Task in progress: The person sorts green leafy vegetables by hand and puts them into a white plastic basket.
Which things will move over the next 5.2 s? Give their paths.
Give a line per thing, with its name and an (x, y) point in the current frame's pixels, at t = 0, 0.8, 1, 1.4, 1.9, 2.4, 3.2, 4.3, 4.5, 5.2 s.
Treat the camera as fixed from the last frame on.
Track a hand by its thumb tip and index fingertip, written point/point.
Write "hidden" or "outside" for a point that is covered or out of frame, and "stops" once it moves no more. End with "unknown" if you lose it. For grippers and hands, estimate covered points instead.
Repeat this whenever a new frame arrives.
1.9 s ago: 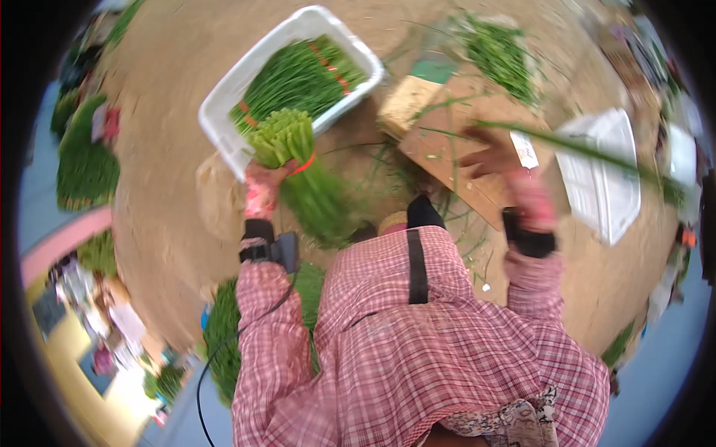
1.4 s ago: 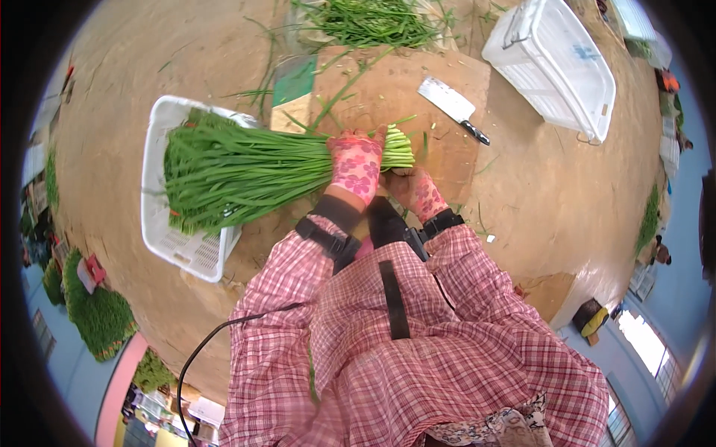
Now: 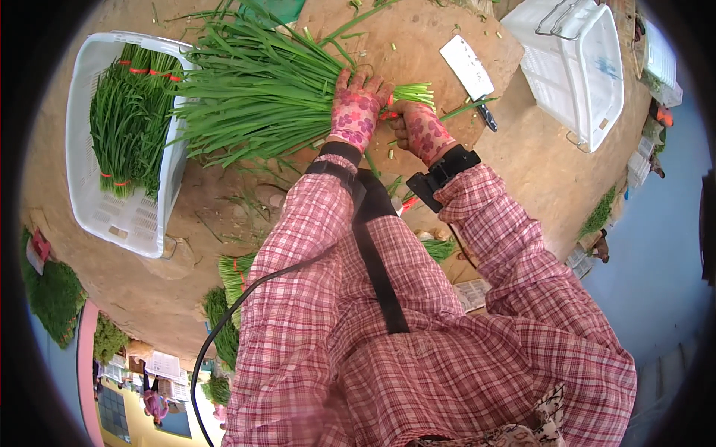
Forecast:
banded bundle of garlic chives: (296, 101) (296, 93) (295, 91) (301, 94) (298, 96) (302, 96) (319, 98) (234, 265) (186, 285) (82, 246)
left hand: (378, 101)/(387, 84) (389, 106)/(389, 86) (392, 105)/(396, 93) (383, 120)/(392, 89) (381, 114)/(394, 83) (384, 121)/(394, 86) (382, 132)/(404, 88) (287, 316)/(137, 213) (215, 365)/(105, 276) (215, 270)/(192, 255)
right hand: (391, 115)/(394, 118) (399, 122)/(405, 117) (392, 113)/(402, 111) (409, 121)/(402, 105) (389, 109)/(388, 125) (401, 99)/(410, 98) (473, 121)/(468, 132) (239, 272)/(229, 150) (246, 287)/(203, 204) unknown

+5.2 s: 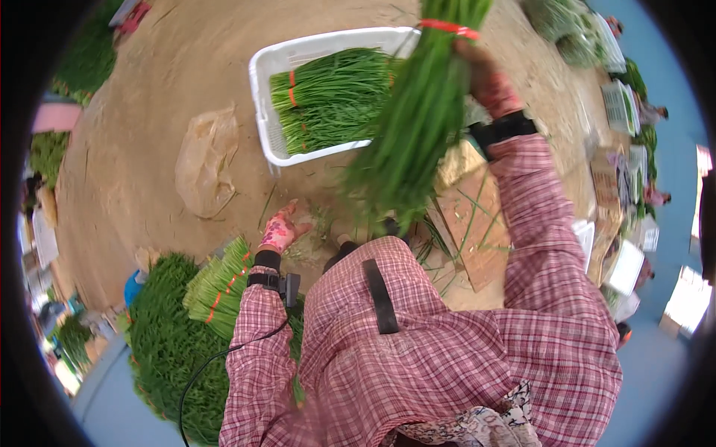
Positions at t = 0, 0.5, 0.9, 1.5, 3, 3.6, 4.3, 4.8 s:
banded bundle of garlic chives: (425, 95) (350, 87) (335, 110) (337, 108) (330, 108) (328, 104) (333, 88) (298, 60)
left hand: (309, 228)/(293, 200) (288, 160)/(264, 161) (290, 158)/(270, 156) (292, 163)/(275, 159) (326, 111)/(315, 113) (326, 110)/(314, 109) (338, 86)/(315, 84) (312, 66)/(292, 53)
right hand: (458, 44)/(435, 42) (339, 92)/(344, 86) (316, 125)/(317, 113) (320, 129)/(306, 118) (330, 99)/(326, 90) (319, 90)/(312, 87) (338, 91)/(334, 78) (316, 10)/outside

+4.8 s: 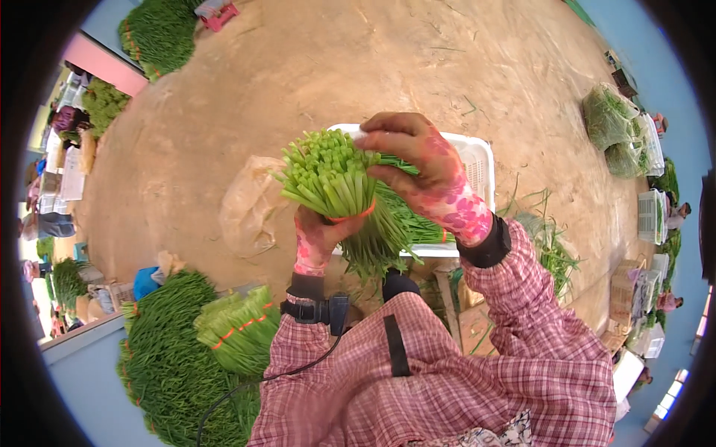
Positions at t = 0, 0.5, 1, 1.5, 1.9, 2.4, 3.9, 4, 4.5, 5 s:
banded bundle of garlic chives: (347, 199) (334, 302) (343, 315) (326, 313) (311, 302) (213, 336) (398, 190) (404, 185) (422, 187) (411, 198)
left hand: (360, 214)/(342, 182) (345, 292)/(323, 261) (360, 304)/(330, 267) (342, 301)/(309, 268) (293, 278)/(290, 248) (209, 317)/(192, 313) (403, 270)/(397, 268) (411, 268)/(402, 267) (400, 270)/(393, 268) (341, 336)/(338, 324)
right hand: (376, 173)/(363, 141) (370, 196)/(358, 175) (391, 277)/(395, 264) (369, 254)/(368, 252) (330, 251)/(333, 247) (498, 284)/(456, 237) (381, 202)/(378, 185) (386, 195)/(385, 183) (396, 194)/(388, 173) (414, 233)/(413, 225)

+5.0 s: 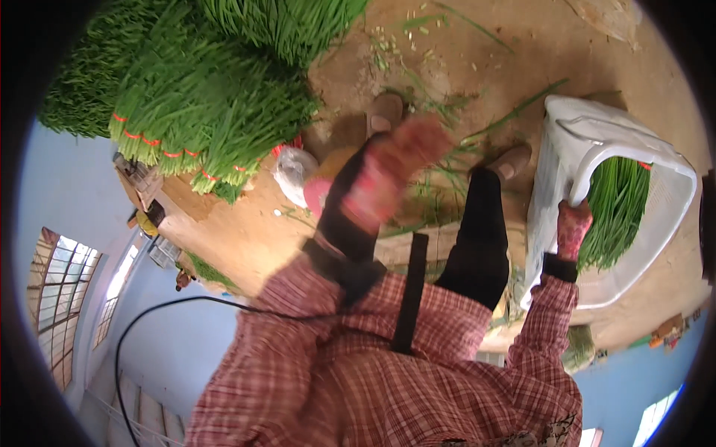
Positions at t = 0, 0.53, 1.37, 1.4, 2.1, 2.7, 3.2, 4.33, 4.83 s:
banded bundle of garlic chives: hidden hidden hidden hidden hidden hidden (253, 145) (255, 89) (421, 73)
small white plastic bag: (293, 173) (293, 173) (293, 176) (285, 180) (328, 205) (371, 230) hidden hidden hidden
left hand: (400, 146)/(420, 120) (309, 137)/(312, 124) (296, 182)/(303, 172) (292, 185)/(297, 176) (299, 176)/(302, 173) (309, 155)/(311, 149) (271, 141)/(270, 132) (245, 72)/(223, 52) outside
right hand: (564, 202)/(571, 193) (526, 211)/(541, 189) (564, 216)/(580, 210) (563, 215)/(579, 208) (542, 194)/(560, 191) (546, 214)/(565, 206) (579, 187)/(595, 180) (525, 211)/(540, 203) (443, 140)/(468, 129)

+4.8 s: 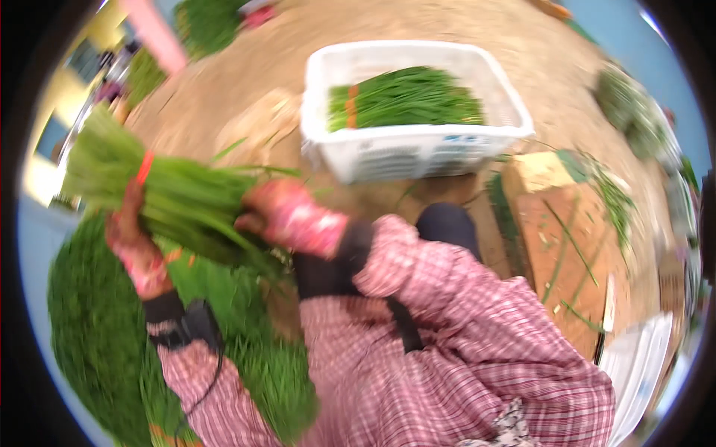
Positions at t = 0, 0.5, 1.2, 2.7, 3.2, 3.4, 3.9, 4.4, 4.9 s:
banded bundle of garlic chives: (179, 196) (268, 80) (556, 197) (495, 39) (338, 58) (341, 53) (333, 48) (328, 42) (480, 40)
left hand: (124, 185)/(128, 174) (246, 28)/(237, 2) (553, 233)/(581, 212) (502, 55)/(505, 54) (336, 56)/(348, 60) (334, 47)/(347, 50) (329, 46)/(341, 49) (322, 34)/(336, 41) (482, 49)/(490, 45)
right hand: (247, 218)/(258, 204) (563, 254)/(566, 248) (591, 304)/(595, 298) (510, 182)/(557, 138) (462, 209)/(463, 192) (454, 204)/(455, 188) (446, 209)/(446, 197) (442, 210)/(440, 197) (538, 203)/(545, 189)

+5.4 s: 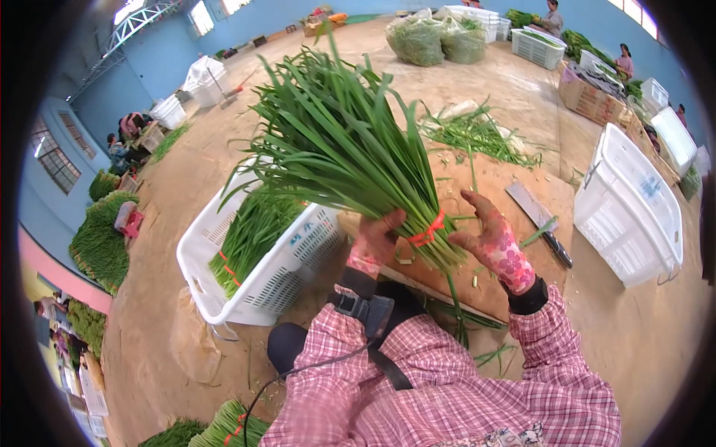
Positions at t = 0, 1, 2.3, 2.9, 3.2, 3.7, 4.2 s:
banded bundle of garlic chives: (364, 162) (393, 216) (448, 226) (456, 237) (458, 246) (467, 231) (421, 208)
left hand: (402, 213)/(402, 192) (388, 226)/(395, 209) (441, 259)/(446, 242) (434, 238)/(443, 228) (448, 251)/(463, 249) (434, 217)/(461, 210) (439, 239)/(415, 189)
right hand: (453, 239)/(467, 196) (530, 269)/(533, 256) (482, 244)/(473, 241) (475, 237)/(465, 236) (474, 238)/(473, 228) (479, 263)/(484, 203) (428, 258)/(442, 173)

